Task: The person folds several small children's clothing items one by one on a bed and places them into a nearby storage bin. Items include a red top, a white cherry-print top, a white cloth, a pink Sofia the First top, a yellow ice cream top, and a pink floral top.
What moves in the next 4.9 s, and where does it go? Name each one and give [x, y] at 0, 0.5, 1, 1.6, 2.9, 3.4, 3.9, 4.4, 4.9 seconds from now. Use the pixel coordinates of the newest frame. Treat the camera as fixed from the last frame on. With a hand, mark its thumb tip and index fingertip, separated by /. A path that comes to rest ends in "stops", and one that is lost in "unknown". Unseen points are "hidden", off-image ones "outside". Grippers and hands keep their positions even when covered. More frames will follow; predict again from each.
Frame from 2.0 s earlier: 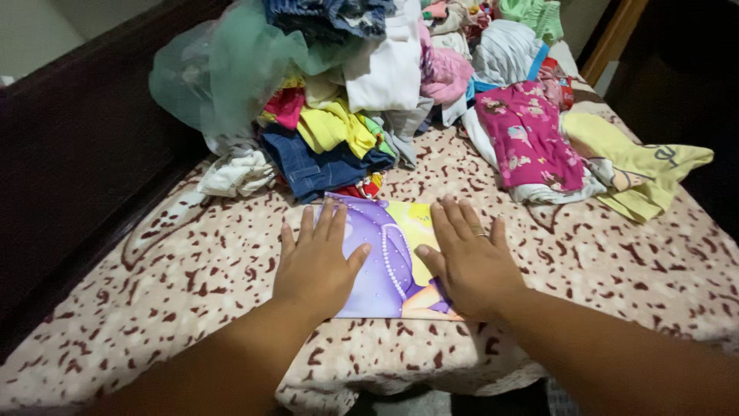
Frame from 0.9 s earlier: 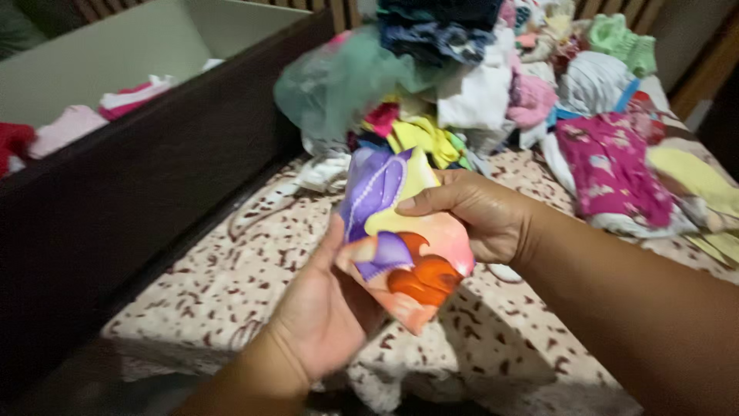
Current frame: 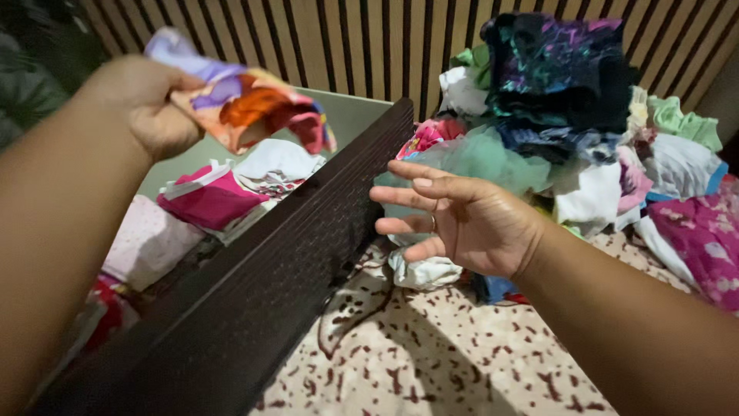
purple and pink Sofia the First top: [248, 102] [237, 113] [268, 162] stops
yellow ice cream top: outside outside outside outside outside outside [701, 300] [512, 390] [535, 382]
left hand: [201, 72]/[233, 74] [256, 157]/[266, 160] [268, 177]/[269, 183] [352, 148]/[336, 163] [659, 284]/[684, 286] [616, 332]/[630, 328] [705, 358]/[672, 265] [444, 349]/[451, 360] [463, 400]/[473, 398]
right hand: [423, 178]/[395, 167] [400, 212]/[389, 206] [405, 215]/[401, 211] [451, 216]/[428, 203] outside outside outside [645, 315]/[622, 296] outside

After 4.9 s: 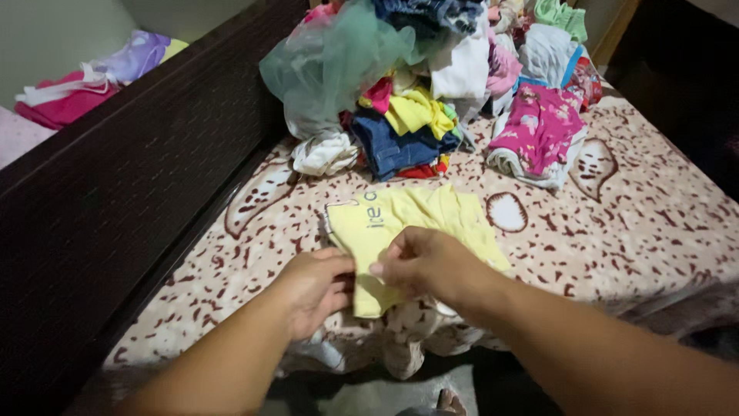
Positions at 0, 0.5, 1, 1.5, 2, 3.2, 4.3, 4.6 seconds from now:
yellow ice cream top: [410, 237] [379, 222] [413, 208] [419, 215] [403, 240] [432, 221] [399, 273] [397, 279]
left hand: [353, 260]/[364, 260] [292, 212]/[308, 211] [280, 173]/[271, 160] [234, 141]/[243, 148] [321, 261]/[301, 288] [324, 177]/[326, 140] [287, 250]/[288, 245] [273, 269]/[258, 249]
right hand: [375, 269]/[388, 267] [472, 170]/[464, 176] [586, 116]/[581, 120] [600, 119]/[593, 135] [506, 220]/[508, 230] [575, 135]/[563, 105] [507, 218]/[501, 237] [494, 213]/[489, 234]

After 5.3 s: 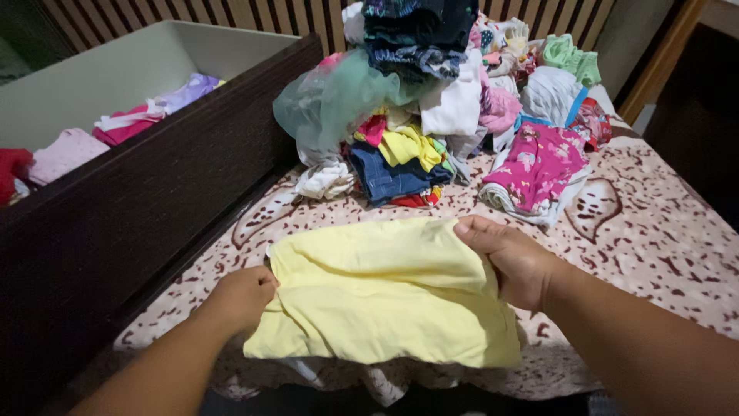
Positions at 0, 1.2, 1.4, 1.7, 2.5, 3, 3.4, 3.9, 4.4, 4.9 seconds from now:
yellow ice cream top: [381, 295] [393, 202] [391, 186] [388, 203] [393, 263] [400, 269] [449, 307] [439, 216] [399, 232] [401, 211]
left hand: [277, 288]/[275, 291] [222, 104]/[248, 113] [235, 133]/[247, 100] [206, 102]/[217, 81] [270, 314]/[265, 306] [291, 312]/[281, 318] [438, 263]/[429, 257] [296, 183]/[293, 194] [252, 175]/[254, 159] [279, 237]/[281, 239]
right hand: [457, 224]/[443, 237] [563, 117]/[556, 91] [581, 87]/[531, 94] [591, 90]/[559, 75] [555, 314]/[555, 306] [515, 299]/[534, 305] [420, 298]/[393, 232] [516, 127]/[485, 166] [533, 184]/[527, 169] [576, 248]/[549, 238]

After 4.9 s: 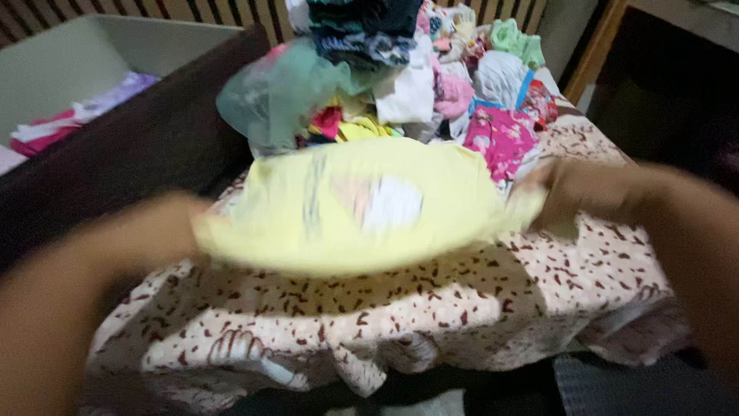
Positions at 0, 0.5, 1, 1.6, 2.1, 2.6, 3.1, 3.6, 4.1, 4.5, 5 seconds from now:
yellow ice cream top: [369, 206] [369, 294] [378, 298] [375, 289] [371, 297] [366, 296] [368, 204] [369, 233] [374, 272] [378, 264] [373, 259]
left hand: [244, 244]/[247, 246] [229, 260]/[215, 262] [277, 229]/[258, 230] [227, 191]/[241, 198] [241, 227]/[223, 247] [243, 248]/[266, 259] [152, 93]/[182, 113] [158, 236]/[181, 240] [215, 239]/[221, 248] [236, 233]/[235, 243] [321, 234]/[328, 235]
right hand: [540, 227]/[515, 219] [493, 233]/[507, 245] [469, 215]/[476, 222] [530, 192]/[533, 192] [536, 206]/[545, 237] [480, 246]/[468, 260] [555, 101]/[528, 122] [574, 229]/[544, 182] [538, 231]/[527, 220] [523, 214]/[522, 202] [422, 244]/[408, 223]

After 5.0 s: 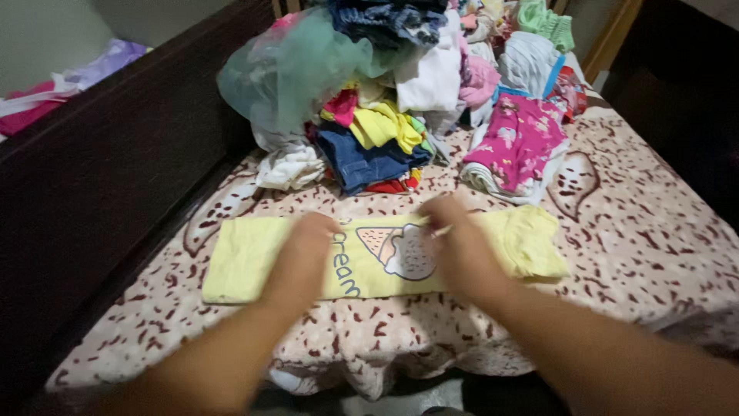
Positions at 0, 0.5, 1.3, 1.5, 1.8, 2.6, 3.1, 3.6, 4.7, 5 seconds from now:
yellow ice cream top: [381, 254] [381, 254] [384, 260] [385, 261] [383, 260] [397, 247] [385, 229] [352, 200] [387, 273] [387, 273]
left hand: [324, 228]/[331, 228] [289, 255]/[272, 219] [376, 235]/[372, 233] [374, 233]/[371, 228] [369, 214]/[363, 213] [412, 185]/[419, 207] [335, 168]/[332, 152] [268, 163]/[259, 157] [389, 247]/[404, 240] [381, 273]/[376, 232]
right hand: [434, 242]/[420, 219] [459, 251]/[480, 212] [428, 294]/[428, 286] [429, 295]/[430, 286] [428, 295]/[427, 284] [434, 276]/[423, 303] [429, 153]/[438, 141] [381, 131]/[379, 130] [452, 251]/[440, 214] [406, 303]/[420, 250]

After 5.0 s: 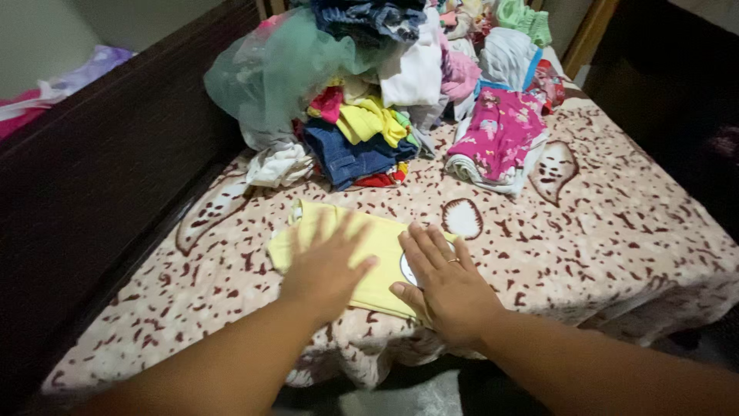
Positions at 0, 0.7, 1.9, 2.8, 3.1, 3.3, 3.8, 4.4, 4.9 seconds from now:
yellow ice cream top: [375, 260] [385, 265] outside [57, 43] [54, 25] [16, 9] [16, 9] hidden hidden
pink floral top: [500, 134] [500, 134] [500, 134] [500, 134] [500, 134] [500, 134] [500, 134] [500, 134] [518, 143]
left hand: [372, 261]/[366, 222] [328, 279]/[335, 302] outside [148, 95]/[156, 103] [144, 97]/[150, 107] [135, 91]/[138, 103] [212, 46]/[213, 67] [481, 172]/[466, 174] [500, 171]/[492, 173]
right hand: [397, 289]/[410, 238] [424, 261]/[428, 256] [239, 2]/[230, 17] [253, 95]/[250, 99] [243, 89]/[243, 94] [250, 84]/[252, 93] [323, 76]/[315, 81] [625, 211]/[625, 219] [657, 220]/[651, 216]

